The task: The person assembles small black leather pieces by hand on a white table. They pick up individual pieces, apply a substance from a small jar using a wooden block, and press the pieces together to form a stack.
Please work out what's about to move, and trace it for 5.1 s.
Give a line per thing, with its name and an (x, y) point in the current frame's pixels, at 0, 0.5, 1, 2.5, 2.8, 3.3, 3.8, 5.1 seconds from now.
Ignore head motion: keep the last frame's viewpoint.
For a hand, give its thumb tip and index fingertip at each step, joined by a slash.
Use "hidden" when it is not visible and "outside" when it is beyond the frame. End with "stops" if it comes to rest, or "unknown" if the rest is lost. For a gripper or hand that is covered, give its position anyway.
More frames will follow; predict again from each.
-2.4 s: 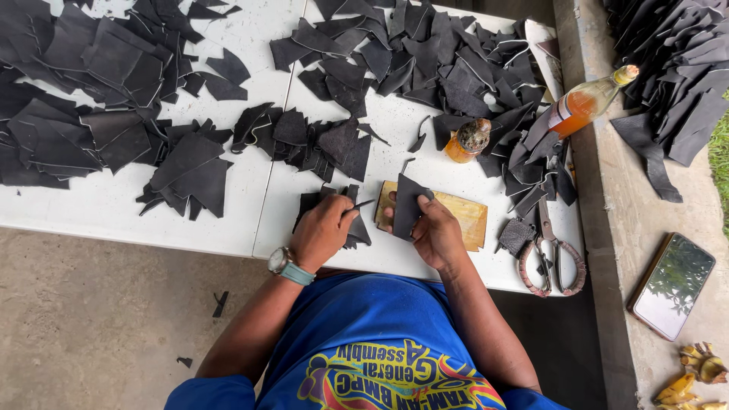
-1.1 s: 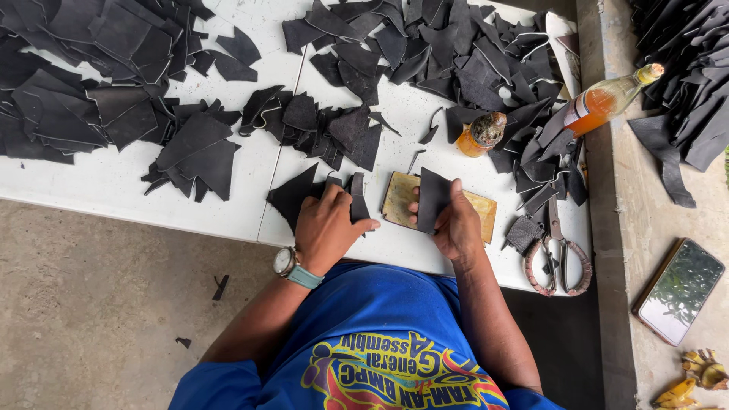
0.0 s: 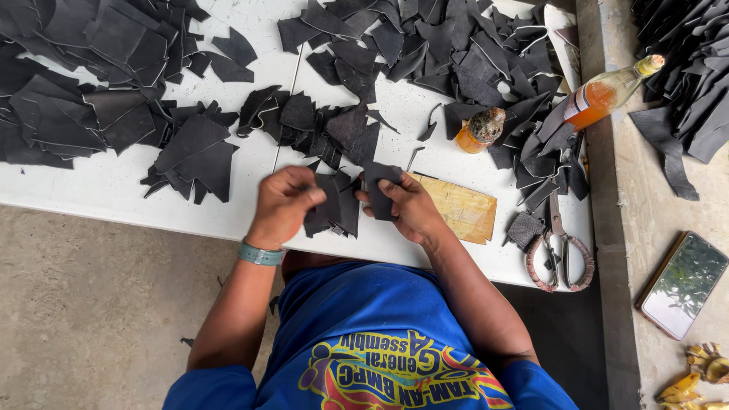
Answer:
yellowish template card: (451, 208) (451, 208) (451, 208) (447, 200) (453, 205) (448, 210) (444, 208) (432, 210)
four-sided black leather piece: (380, 189) (434, 196) (451, 194) (453, 203) stops
narrow black leather strip: (327, 197) (391, 206) (426, 193) (433, 202) (433, 206) (431, 210) (432, 207) hidden
left hand: (325, 197)/(321, 180) (386, 198)/(382, 181) (422, 206)/(432, 177) (430, 222)/(433, 177) (426, 224)/(421, 172) (424, 230)/(424, 174) (426, 229)/(431, 187) (351, 154)/(351, 144)
right hand: (385, 182)/(375, 175) (441, 192)/(436, 177) (458, 193)/(456, 177) (461, 208)/(470, 187) (460, 214)/(476, 181) (466, 213)/(478, 193) (464, 209)/(475, 194) (468, 205)/(477, 201)

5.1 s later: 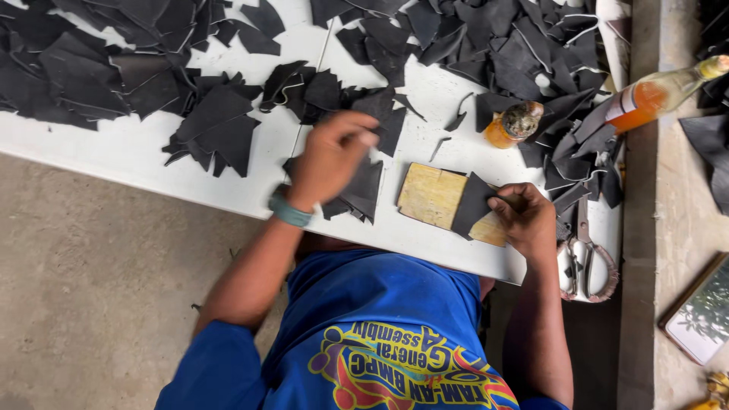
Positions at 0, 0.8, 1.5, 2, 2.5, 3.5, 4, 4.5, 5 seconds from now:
yellowish template card: (449, 202) (449, 202) (449, 202) (449, 202) (456, 209) (472, 169) (448, 164) (441, 162) (439, 160)
four-sided black leather piece: (473, 204) (466, 202) (513, 198) (521, 198) (520, 196) (541, 175) (544, 179) (482, 171) (477, 166)
triangular black leather piece: hidden (312, 174) (425, 215) (450, 207) (450, 211) (476, 170) (450, 164) stops
left hand: (370, 140)/(371, 129) (315, 173)/(301, 154) (413, 205)/(413, 196) (445, 191)/(429, 189) (437, 204)/(425, 171) (413, 135)/(437, 131) (444, 168)/(441, 147) (444, 171)/(440, 147) (442, 169)/(436, 144)
right hand: (491, 201)/(501, 199) (472, 209)/(493, 185) (527, 200)/(526, 183) (532, 200)/(531, 183) (531, 199)/(537, 185) (519, 189)/(551, 162) (559, 187)/(575, 165) (493, 172)/(503, 162) (488, 167)/(501, 153)

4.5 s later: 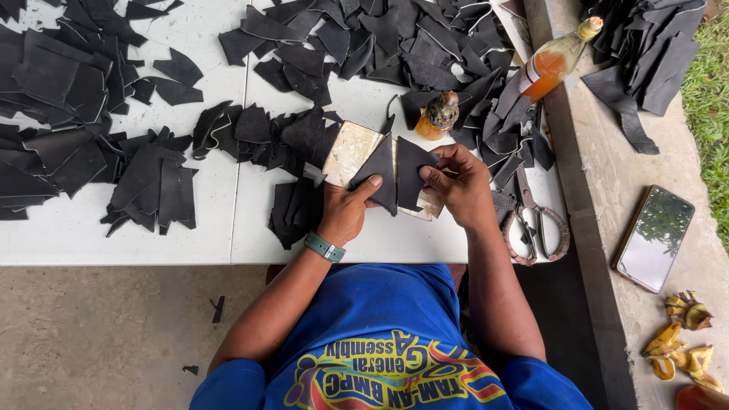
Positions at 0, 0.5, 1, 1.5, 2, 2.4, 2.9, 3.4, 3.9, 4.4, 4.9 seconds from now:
yellowish template card: (383, 170) (380, 168) (379, 166) (380, 168) (381, 167) (377, 160) (379, 163) (379, 164) (383, 168) (381, 164) (396, 153)
four-sided black leather piece: (412, 172) (407, 168) (405, 165) (405, 163) (401, 159) (392, 152) (395, 155) (397, 157) (407, 150) (410, 150) (423, 148)
triangular black leather piece: (378, 174) (377, 173) (375, 169) (377, 171) (374, 170) (367, 164) (370, 166) (372, 168) (373, 172) (372, 170) (382, 160)
left hand: (378, 180)/(370, 158) (376, 179)/(366, 156) (376, 177)/(365, 155) (376, 179)/(365, 158) (376, 177)/(365, 157) (368, 173)/(352, 151) (370, 174)/(360, 155) (373, 176)/(361, 157) (374, 177)/(361, 156) (374, 176)/(364, 154) (375, 177)/(367, 175)
right hand: (422, 170)/(428, 159) (416, 167)/(426, 151) (418, 161)/(425, 144) (418, 159)/(423, 144) (426, 155)/(434, 125) (459, 194)/(451, 186) (441, 190)/(442, 181) (423, 152)/(432, 135) (424, 145)/(430, 140) (426, 148)/(435, 143) (440, 147)/(452, 148)

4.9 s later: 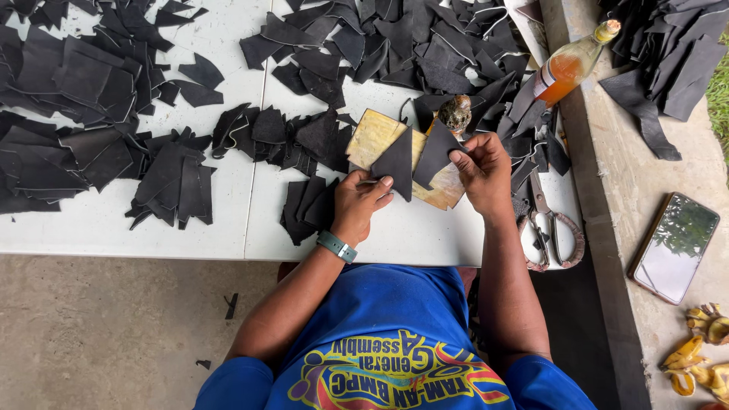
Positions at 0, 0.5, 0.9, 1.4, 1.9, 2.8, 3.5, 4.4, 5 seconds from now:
yellowish template card: (410, 158) (410, 156) (403, 163) (405, 165) (404, 165) (401, 162) (400, 159) (419, 171) (414, 166)
four-sided black leather piece: (436, 153) (438, 150) (440, 148) (421, 155) (413, 157) (407, 154) (405, 150) (422, 160) (421, 158)
triangular black leather piece: (395, 164) (390, 161) (387, 171) (390, 171) (389, 171) (386, 167) (384, 163) (403, 182) (394, 172)
left hand: (389, 181)/(381, 179) (388, 179)/(383, 174) (393, 180)/(392, 178) (391, 183)/(387, 177) (391, 183)/(384, 175) (388, 181)/(382, 164) (388, 177)/(382, 165) (342, 158)/(379, 152) (400, 186)/(398, 180)
right hand: (453, 152)/(466, 153) (455, 148)/(468, 148) (454, 149)/(465, 146) (436, 148)/(441, 134) (429, 145)/(432, 135) (449, 136)/(452, 112) (460, 169)/(459, 151) (457, 186)/(460, 156) (449, 177)/(473, 144)

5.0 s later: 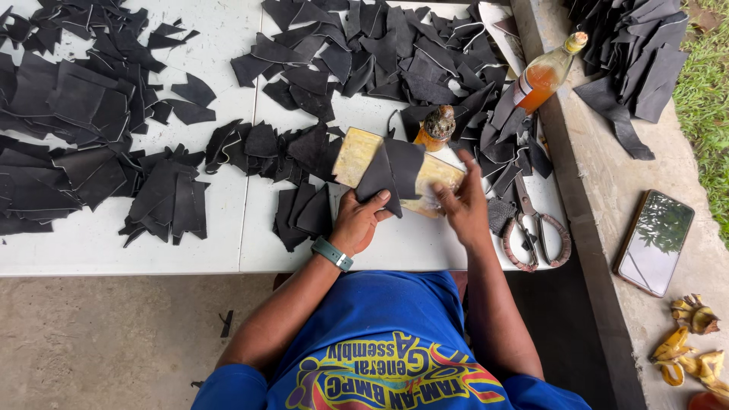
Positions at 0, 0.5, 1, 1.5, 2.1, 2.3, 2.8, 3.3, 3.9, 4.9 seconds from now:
yellowish template card: (399, 173) (386, 168) (399, 185) (358, 170) (182, 153) (178, 153) (230, 150) (351, 166) (371, 177) (362, 174)
four-sided black leather piece: (404, 166) (464, 172) (460, 181) (457, 189) stops
triangular black leather piece: (379, 180) (370, 177) (385, 190) (338, 182) (171, 174) (167, 172) (215, 167) (328, 176) (359, 182) (355, 182)
narrow black leather strip: (185, 205) (185, 205) (185, 205) (185, 205) hidden hidden hidden (422, 231) (443, 234) (447, 238)
left hand: (386, 192)/(384, 187) (378, 189)/(376, 183) (396, 209)/(398, 203) (352, 198)/(350, 185) (202, 186)/(192, 181) (197, 181)/(181, 173) (244, 182)/(236, 171) (348, 195)/(346, 187) (367, 199)/(364, 184) (361, 198)/(350, 178)
right hand: (432, 182)/(453, 151) (478, 171)/(490, 158) (445, 185)/(443, 170) (450, 146)/(437, 141) (222, 206)/(207, 192) (226, 186)/(193, 171) (243, 174)/(236, 157) (416, 166)/(398, 166) (413, 186)/(404, 180) (418, 198)/(430, 172)

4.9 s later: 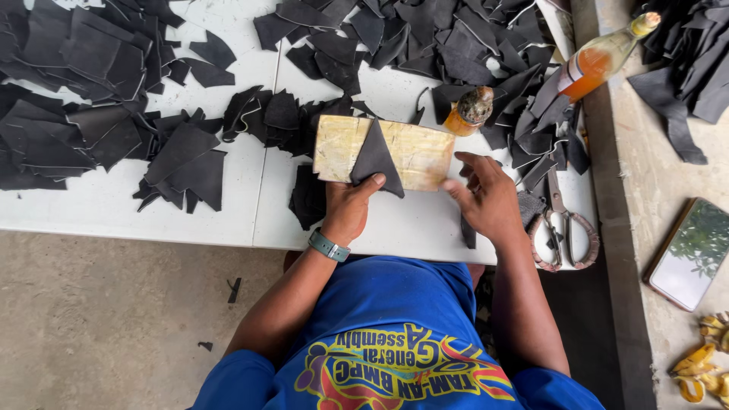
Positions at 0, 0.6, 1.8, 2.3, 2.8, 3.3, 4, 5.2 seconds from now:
yellowish template card: (384, 153) (389, 153) (391, 160) (395, 169) (385, 162) (386, 165) (397, 164) (408, 207)
triangular black leather piece: (375, 161) (380, 162) (381, 166) (387, 176) (382, 170) (383, 173) (386, 170) (398, 213)
narrow black leather strip: (468, 231) (471, 226) (424, 247) (423, 176) (417, 171) (415, 170) (487, 180) (459, 183)
left hand: (380, 178)/(370, 156) (383, 178)/(378, 160) (387, 183)/(374, 154) (388, 190)/(384, 164) (386, 184)/(381, 166) (388, 188)/(385, 169) (392, 184)/(390, 168) (339, 204)/(314, 176)
right hand: (441, 185)/(458, 157) (477, 215)/(510, 187) (430, 245)/(430, 229) (433, 159)/(438, 137) (428, 163)/(432, 158) (418, 196)/(415, 148) (464, 202)/(492, 159) (466, 225)/(486, 200)

